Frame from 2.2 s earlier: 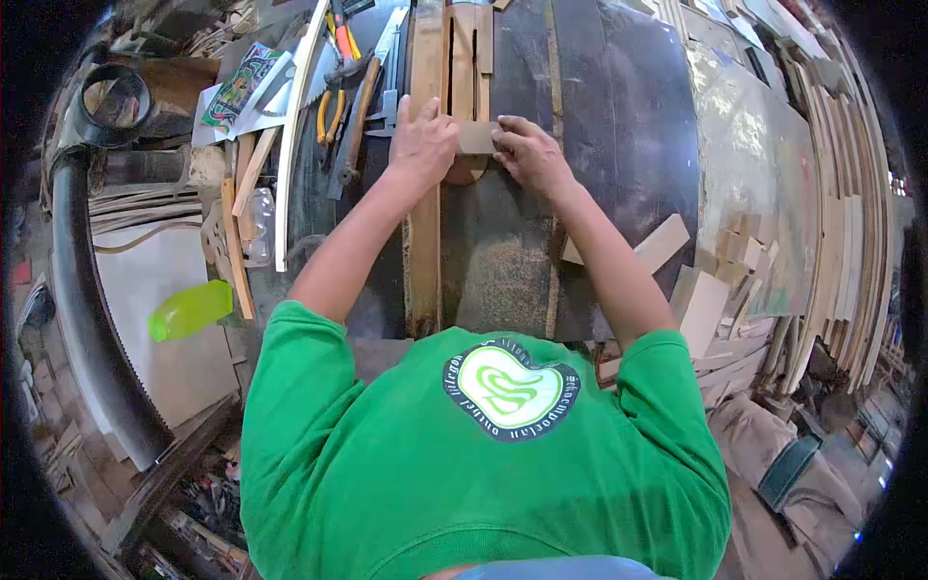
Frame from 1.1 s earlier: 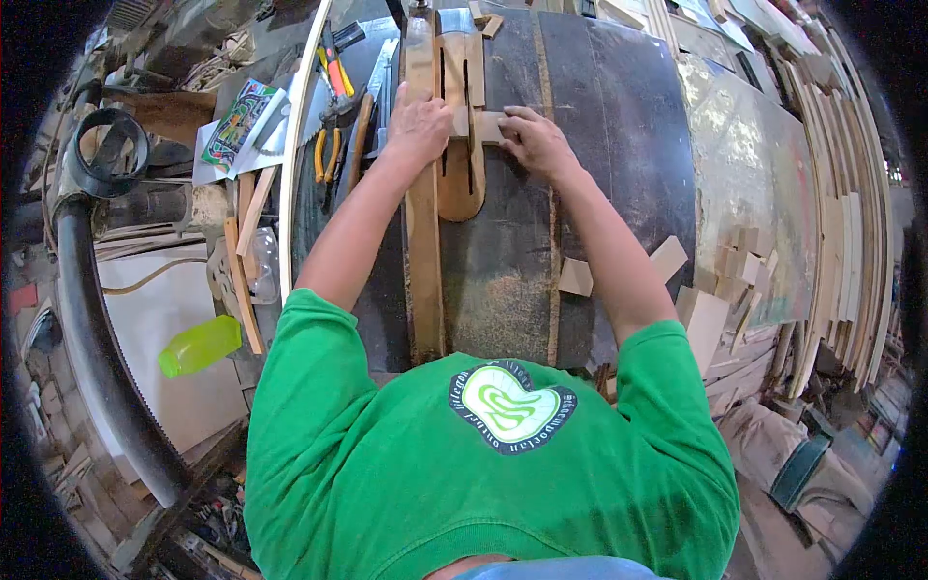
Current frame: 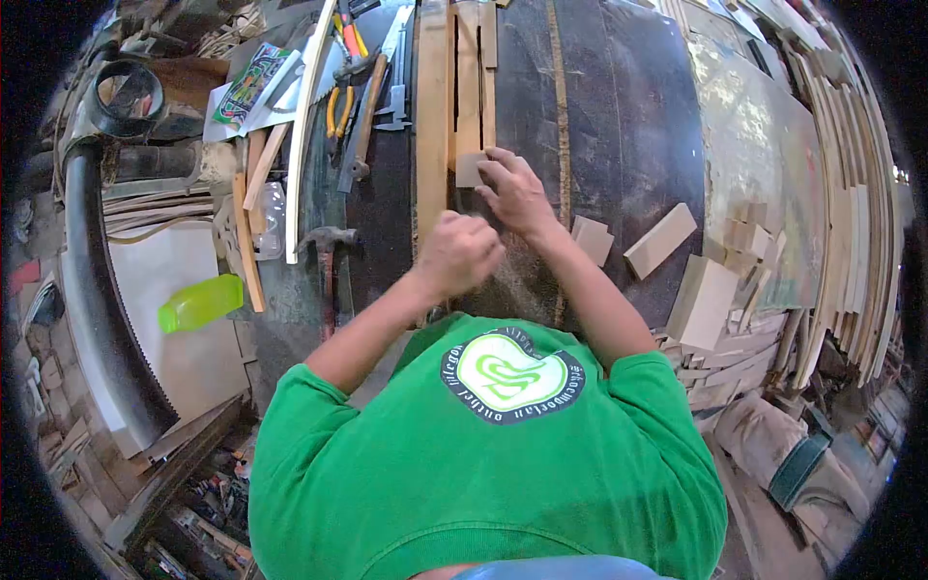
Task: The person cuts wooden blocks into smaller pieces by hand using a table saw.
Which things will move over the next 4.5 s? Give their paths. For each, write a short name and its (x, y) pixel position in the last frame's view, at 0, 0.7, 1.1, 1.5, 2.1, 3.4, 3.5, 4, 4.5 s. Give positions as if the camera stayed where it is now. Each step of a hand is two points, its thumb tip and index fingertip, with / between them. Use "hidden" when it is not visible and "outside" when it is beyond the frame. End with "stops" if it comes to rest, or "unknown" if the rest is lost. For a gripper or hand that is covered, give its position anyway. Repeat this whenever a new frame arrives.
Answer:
small wooden block: (470, 170) (471, 158) (471, 117) (470, 104) (469, 70) (587, 230) (590, 227) (579, 212) (739, 214)
small square wooden block: (593, 244) (593, 244) (593, 244) (593, 244) (593, 244) (605, 228) (603, 237) hidden hidden
small square wooden block: (586, 226) (586, 226) (586, 226) (586, 226) (586, 226) (622, 229) (614, 250) hidden hidden
left hand: (500, 258)/(492, 252) (451, 165)/(455, 151) (450, 121)/(455, 114) (449, 113)/(452, 99) (450, 73)/(454, 68) (585, 253)/(582, 226) (587, 250)/(586, 221) (589, 229)/(582, 211) (753, 234)/(744, 199)
right hand: (480, 190)/(481, 166) (514, 164)/(515, 146) (620, 151)/(620, 139) (620, 152)/(620, 141) (620, 152)/(621, 144) (597, 250)/(616, 224) (597, 251)/(621, 221) (592, 232)/(596, 211) (750, 231)/(745, 216)

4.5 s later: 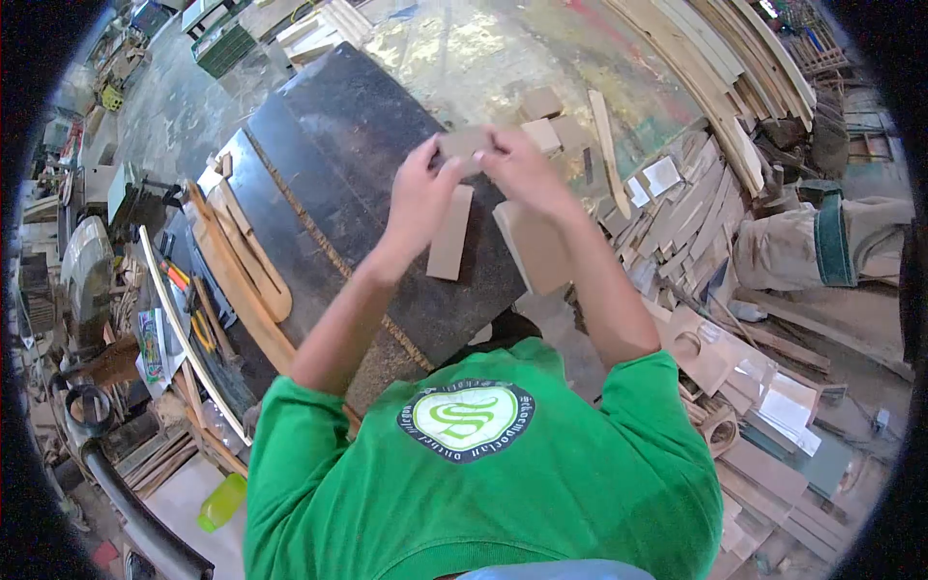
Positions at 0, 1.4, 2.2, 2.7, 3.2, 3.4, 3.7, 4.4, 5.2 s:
small wooden block: (464, 149) (539, 99) (536, 74) (506, 121) hidden hidden hidden hidden hidden
long wooden block: (451, 232) (451, 232) (451, 232) (451, 232) (448, 229) (445, 227) (402, 283) (361, 326) (338, 343)
left hand: (463, 162)/(443, 138) (547, 68)/(533, 89) (530, 62)/(523, 63) (501, 114)/(497, 114) (427, 194)/(421, 201) (433, 239)/(428, 239) (356, 220)/(370, 209) (299, 272)/(319, 243) (288, 297)/(310, 279)
right hand: (476, 156)/(472, 144) (589, 126)/(561, 130) (530, 93)/(550, 72) (594, 172)/(600, 155) (456, 249)/(472, 226) (447, 249)/(466, 223) (413, 294)/(412, 262) (391, 342)/(368, 310) (366, 411)/(353, 341)

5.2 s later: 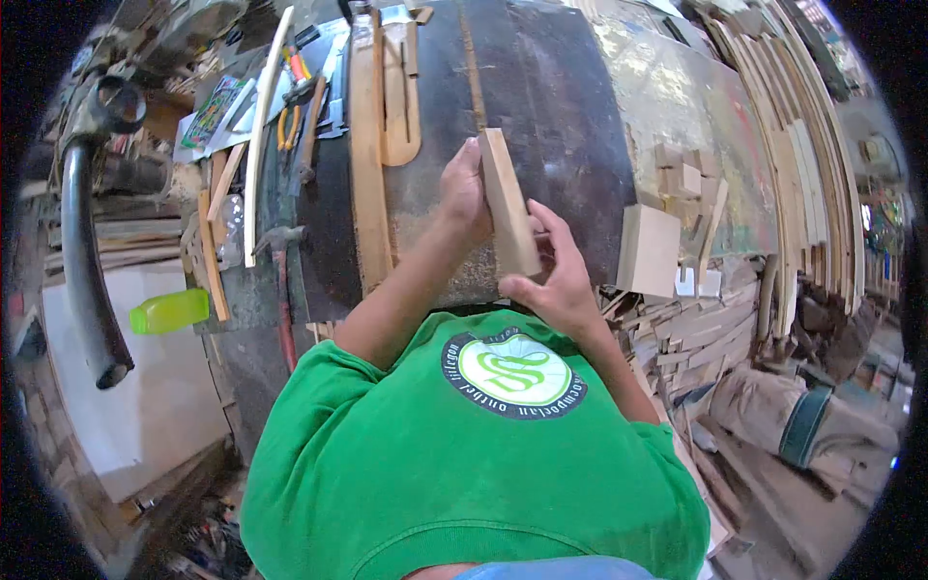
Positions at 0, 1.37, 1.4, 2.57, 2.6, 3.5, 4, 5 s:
long wooden block: (509, 203) (421, 173) (418, 175) (393, 143) (392, 140) (390, 73) (390, 33) (460, 4)
left hand: (471, 137)/(505, 140) (445, 256)/(445, 248) (438, 255)/(438, 245) (383, 181)/(384, 146) (383, 178)/(384, 143) (379, 113)/(382, 78) (375, 65)/(383, 41) (435, 34)/(439, 5)
right hand: (499, 279)/(525, 211) (441, 193)/(444, 182) (438, 194)/(440, 183) (510, 158)/(511, 151) (520, 158)/(520, 151) (531, 164)/(532, 158) (532, 162)/(533, 155) (509, 113)/(532, 80)

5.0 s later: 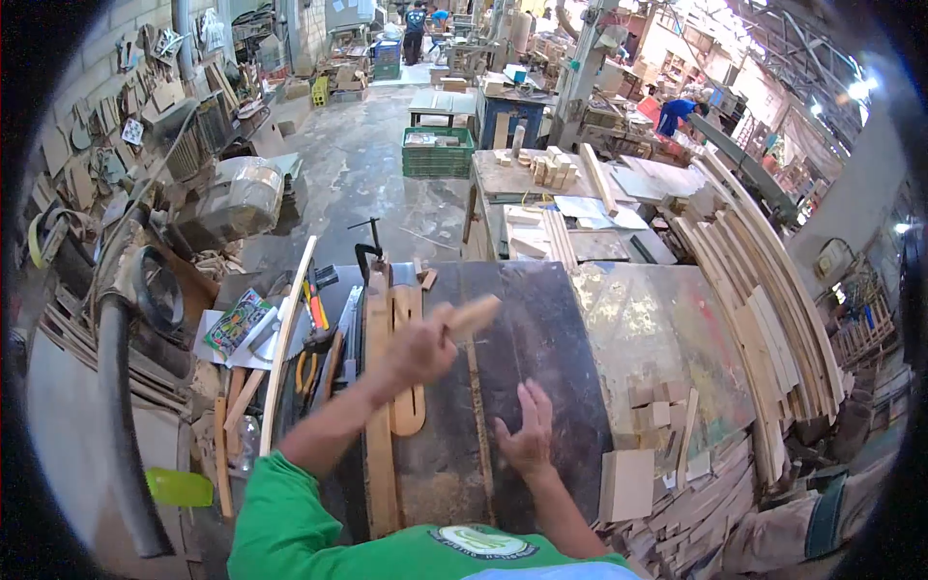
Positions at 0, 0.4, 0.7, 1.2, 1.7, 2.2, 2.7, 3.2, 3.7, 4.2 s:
long wooden block: (467, 318) (550, 441) (547, 448) (487, 492) (470, 479) (446, 473) (458, 444) (432, 427) (419, 418) (421, 417)
left hand: (445, 338)/(449, 306) (469, 409)/(477, 392) (520, 462)/(531, 434) (455, 464)/(478, 469) (460, 483)/(446, 443) (434, 465)/(422, 442) (441, 497)/(442, 483) (384, 482)/(382, 475) (377, 457)/(373, 447) (394, 430)/(393, 413)
right hand: (503, 411)/(522, 385) (585, 421)/(571, 391) (589, 425)/(551, 410) (508, 514)/(505, 478) (482, 513)/(487, 476) (460, 511)/(461, 484) (466, 482)/(474, 454) (463, 437)/(459, 415) (448, 426)/(441, 409) (448, 427)/(440, 410)

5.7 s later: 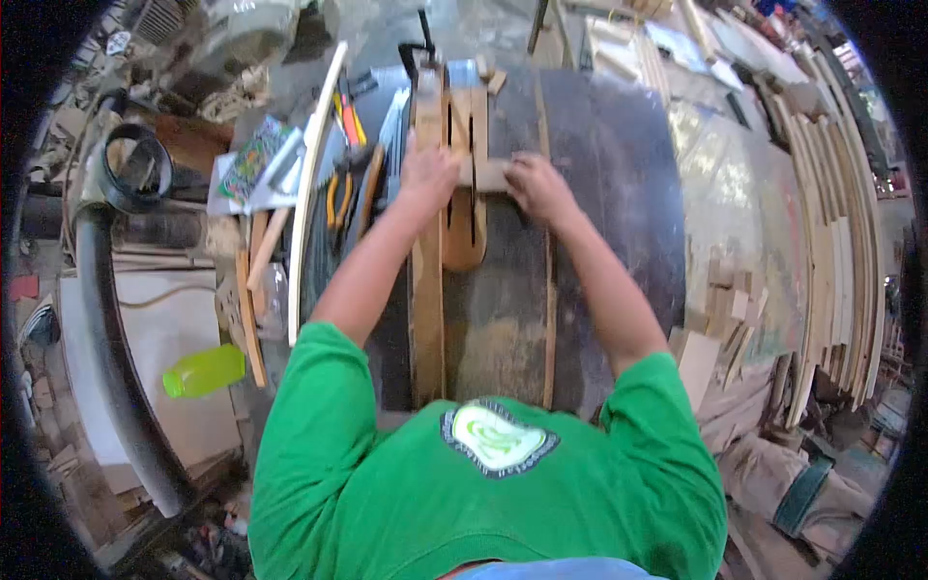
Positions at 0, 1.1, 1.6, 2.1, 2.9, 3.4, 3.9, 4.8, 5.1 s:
long wooden block: (493, 175) (467, 255) (474, 254) (477, 215) (485, 174) (514, 233) (459, 253) (464, 207) (463, 192)
small square wooden block: (463, 171) (463, 319) stops
small square wooden block: hidden hidden hidden hidden (462, 172) (464, 264) (463, 310) stops
left hand: (444, 175)/(446, 168) (438, 311)/(432, 294) (448, 272)/(447, 251) (443, 226)/(445, 211) (444, 181)/(445, 169) (445, 281)/(448, 258) (440, 295)/(433, 281) (445, 219)/(445, 202) (446, 203)/(446, 186)
right hand: (510, 186)/(507, 168) (492, 275)/(490, 245) (502, 267)/(497, 247) (501, 229)/(497, 208) (499, 188)/(496, 169) (526, 249)/(527, 226) (469, 273)/(467, 250) (575, 258)/(576, 251) (576, 260)/(577, 252)

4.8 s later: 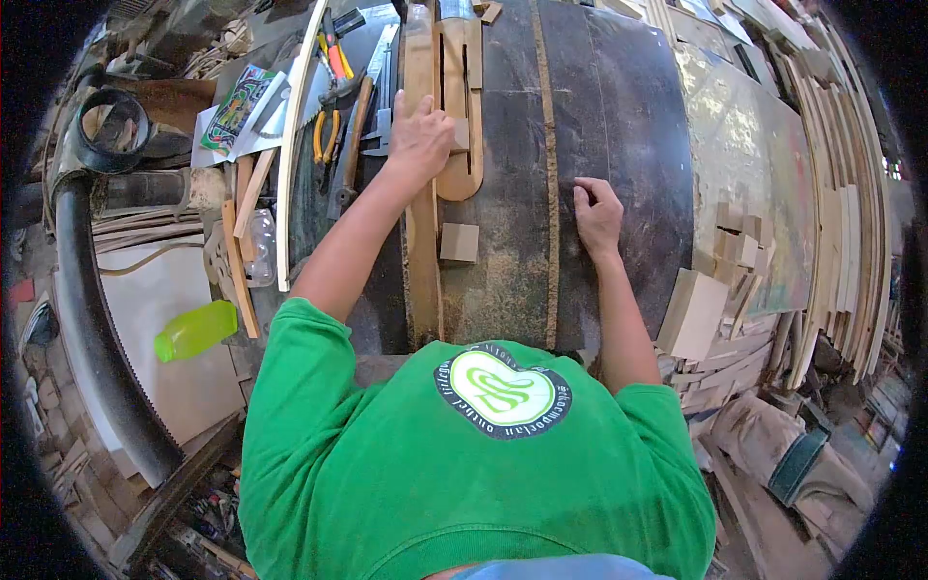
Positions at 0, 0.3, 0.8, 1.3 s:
long wooden block: (458, 135) (457, 120) (455, 97) (461, 205)
left hand: (439, 148)/(439, 130) (439, 131)/(439, 114) (436, 101)/(440, 98) (445, 223)/(445, 196)

